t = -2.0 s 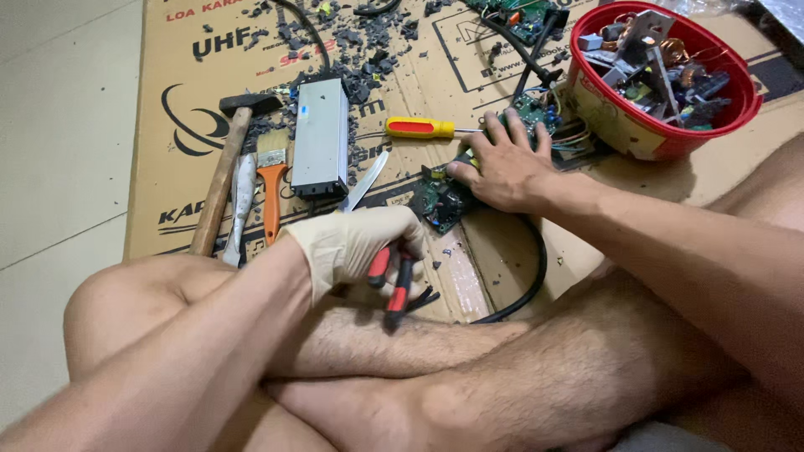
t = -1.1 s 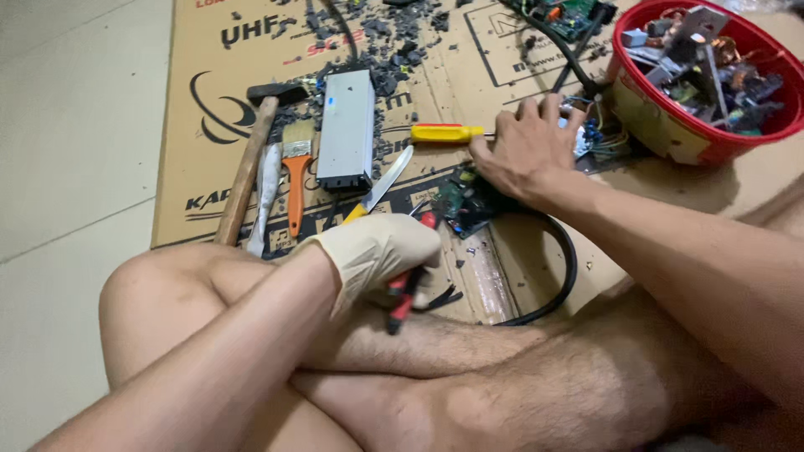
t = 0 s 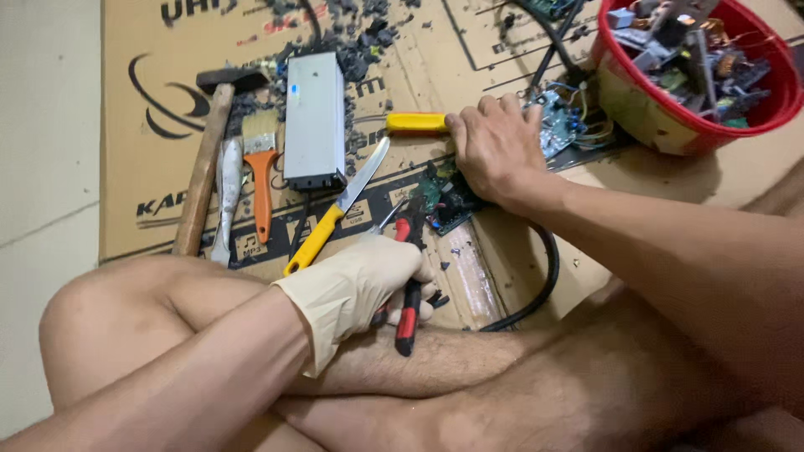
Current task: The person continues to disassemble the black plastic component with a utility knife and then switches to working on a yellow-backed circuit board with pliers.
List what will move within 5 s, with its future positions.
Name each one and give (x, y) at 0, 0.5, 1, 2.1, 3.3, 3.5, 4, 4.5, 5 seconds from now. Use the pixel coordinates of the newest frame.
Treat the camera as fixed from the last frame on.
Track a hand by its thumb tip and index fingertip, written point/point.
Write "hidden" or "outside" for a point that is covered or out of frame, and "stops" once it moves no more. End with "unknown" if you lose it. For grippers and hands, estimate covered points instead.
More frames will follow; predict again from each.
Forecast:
red and black pliers: (410, 264) (406, 259) (416, 248) (458, 236) (400, 326) (382, 303) (358, 283) (376, 281) (405, 290)
green circuit board with black power cord: (492, 163) (490, 159) (494, 154) (491, 142) (494, 186) stops
small copper coil component: hidden hidden hidden hidden (447, 174) (460, 170) (451, 192) (441, 214) (432, 237)
left hand: (433, 274)/(431, 275) (440, 262)/(440, 265) (443, 280)/(443, 280) (505, 264)/(509, 297) (447, 289)/(449, 291) (420, 250)/(431, 249) (388, 231)/(409, 222) (418, 244)/(410, 249) (420, 264)/(426, 234)
right hand: (445, 117)/(471, 139) (447, 112)/(469, 135) (449, 114)/(465, 132) (449, 109)/(459, 131) (457, 167)/(444, 156) (472, 169)/(461, 152) (459, 178)/(459, 169) (462, 253)/(460, 237) (437, 235)/(440, 241)

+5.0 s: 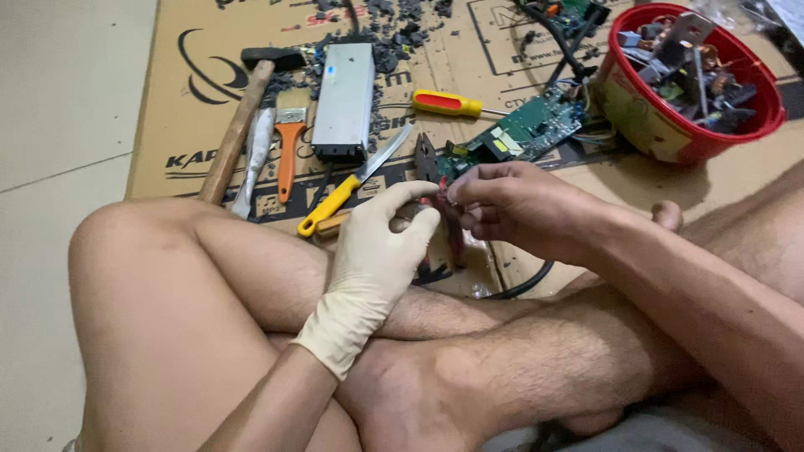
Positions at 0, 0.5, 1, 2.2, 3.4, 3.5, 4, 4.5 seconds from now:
small copper coil component: (443, 196) (436, 204) (434, 202) (423, 201) (430, 218) (431, 219) (433, 216) hidden
left hand: (432, 213)/(440, 188) (431, 207)/(436, 192) (435, 211)/(434, 199) (432, 202)/(435, 195) (431, 220)/(440, 219) (433, 223)/(440, 220) (438, 217)/(439, 217) (405, 181)/(411, 194)
right hand: (449, 192)/(450, 202) (435, 201)/(437, 206) (433, 203)/(438, 212) (429, 214)/(426, 199) (431, 220)/(433, 222) (434, 222)/(433, 226) (437, 213)/(437, 225) (499, 121)/(481, 146)

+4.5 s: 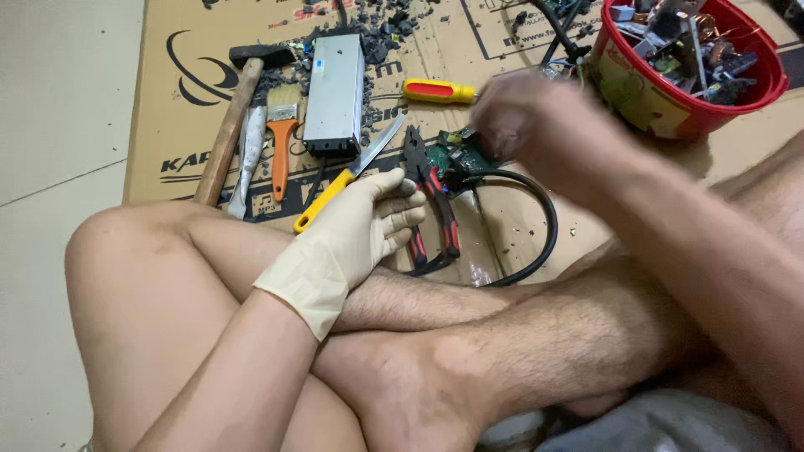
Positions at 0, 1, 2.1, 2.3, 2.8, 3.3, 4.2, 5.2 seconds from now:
red and black pliers: (425, 188) (420, 180) (398, 146) (391, 157) stops
green circuit board with black power cord: (484, 144) (499, 137) (506, 131) (515, 128) (496, 117) (504, 109) (490, 63) (432, 78)
green circuit board with orange capacitor: (564, 5) (564, 5) (564, 5) (564, 5) (564, 5) (564, 5) hidden (499, 89)
yellow and black transformer: (489, 130) (489, 130) (488, 134) (493, 132) (476, 130) (473, 141) (462, 120) (425, 133)
left hand: (400, 171)/(406, 185) (469, 218)/(427, 203) (421, 189)/(421, 168) (450, 205)/(464, 168) (458, 246)/(461, 180) (430, 224)/(445, 207) (459, 197)/(464, 163) (398, 110)/(399, 93)
right hand: (491, 103)/(474, 131) (480, 150)/(502, 132) (562, 97)/(561, 103) (566, 95)/(569, 106) (544, 66)/(542, 74) (522, 57)/(532, 62) outside (509, 128)/(542, 134)

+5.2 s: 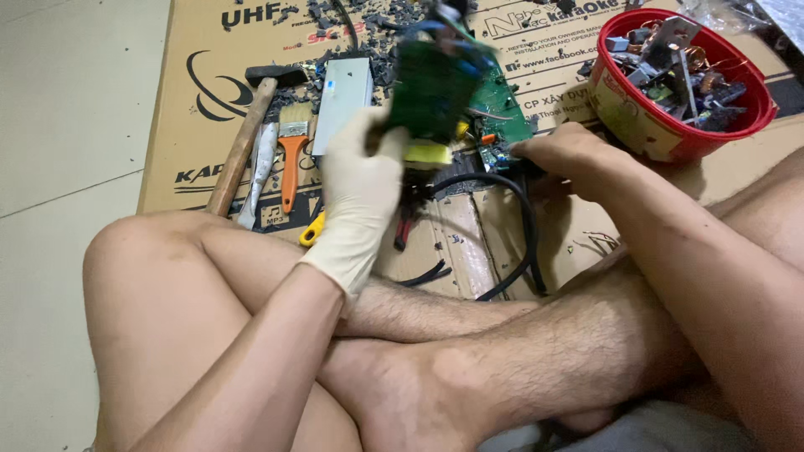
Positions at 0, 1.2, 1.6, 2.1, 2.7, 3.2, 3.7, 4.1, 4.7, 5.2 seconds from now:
green circuit board with black power cord: (433, 107) (476, 80) (520, 71) (509, 62) (529, 60) (532, 55) (541, 65) (545, 57) (547, 71) (543, 75)
wooden-handled hammer: (245, 136) (245, 136) (245, 136) (254, 119) (270, 86) (345, 113) (403, 186) (472, 142) (463, 1) outside
green circuit board with orange capacitor: (499, 113) outside stops
yellow and black transformer: (427, 154) (468, 132) (500, 97) (494, 88) (517, 88) (512, 76) (521, 99) (529, 93) (532, 105) (518, 115)
left hand: (402, 132)/(404, 116) (455, 102)/(464, 95) (348, 186)/(344, 187) (236, 176)/(240, 187) (252, 143)/(248, 151) (384, 158)/(384, 172) (415, 193)/(414, 226) (475, 174)/(446, 212) outside/(450, 82) outside/(438, 82)
right hand: (508, 150)/(540, 156) outside/(432, 43) outside/(503, 14) outside/(486, 15) outside/(512, 9) outside outside/(531, 3) outside outside/(537, 2) outside

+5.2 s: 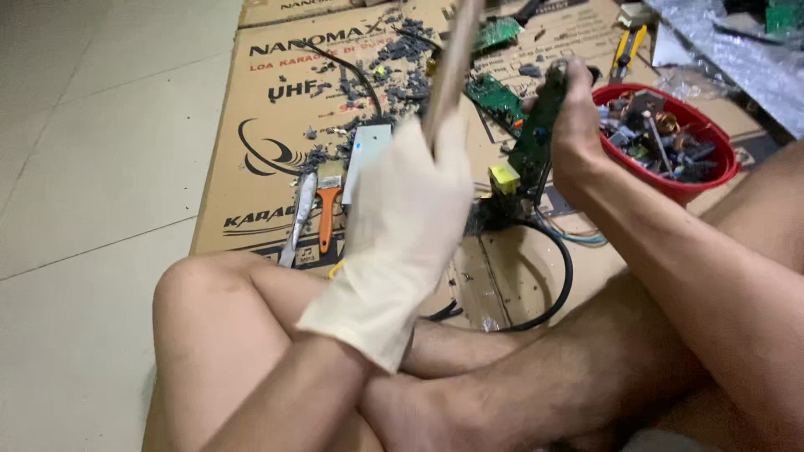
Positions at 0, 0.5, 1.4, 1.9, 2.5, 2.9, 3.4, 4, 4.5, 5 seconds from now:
green circuit board with black power cord: (530, 144) (531, 145) (512, 122) (489, 135) (558, 130) (505, 187) (478, 222) (455, 237) stops
wooden-handled hammer: (443, 100) (442, 195) (293, 187) (302, 201) stops
wooden-handled screwdriver: (369, 255) (369, 255) (369, 255) (369, 255) (369, 255) (364, 238) (372, 216) (401, 237) (430, 256) (441, 266)
yellow and black transformer: (502, 180) (466, 232) (466, 232) (466, 232) (466, 232) (466, 232) hidden hidden hidden hidden
left hand: (455, 109)/(446, 156) (449, 202)/(439, 238) (312, 185)/(307, 202) (429, 160)/(429, 168) (450, 233)/(442, 255) (384, 260)/(380, 241) (380, 225)/(379, 225) (405, 234)/(408, 233) (437, 253)/(437, 254) (446, 264)/(451, 265)
right hand: (580, 60)/(540, 88) (594, 53)/(547, 81) (552, 88)/(540, 102) (528, 102)/(504, 114) (565, 90)/(547, 106) (480, 157)/(477, 165) (474, 158)/(467, 174) (457, 267)/(482, 214) (478, 292)/(497, 239) (475, 293)/(487, 237)

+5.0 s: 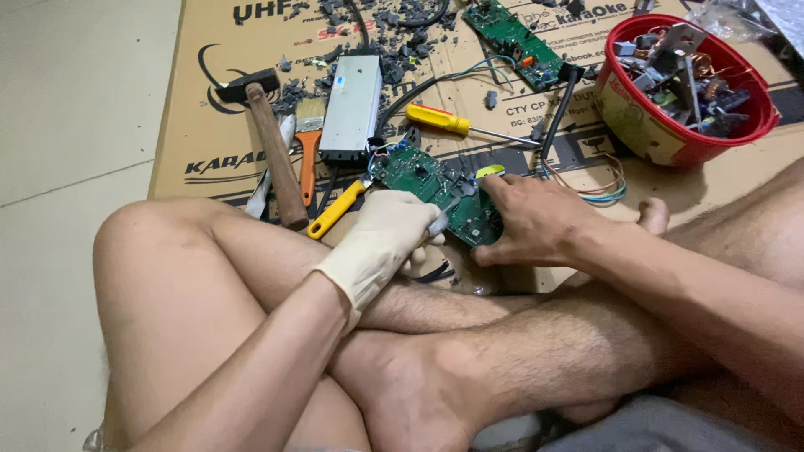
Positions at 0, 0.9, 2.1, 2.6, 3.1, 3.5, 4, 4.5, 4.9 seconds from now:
green circuit board with black power cord: (446, 195) (447, 198) (450, 184) (453, 184) (452, 180) (459, 187) (456, 191) (456, 191) (452, 180)
wooden-handled screwdriver: (436, 226) (431, 221) (433, 202) (447, 188) (438, 180) (432, 173) (428, 201) (426, 207) (444, 199)
left hand: (440, 223)/(445, 223) (432, 207)/(444, 220) (432, 201)/(430, 200) (445, 193)/(440, 203) (448, 195)/(452, 201) (430, 176)/(438, 177) (428, 198)/(428, 198) (427, 207)/(427, 204) (449, 199)/(446, 204)
right hand: (472, 256)/(488, 192) (463, 242)/(484, 201) (472, 228)/(502, 179) (470, 233)/(499, 182) (471, 231)/(500, 185) (470, 230)/(505, 187) (463, 166)/(452, 160) (503, 128)/(502, 127) (484, 229)/(505, 175)

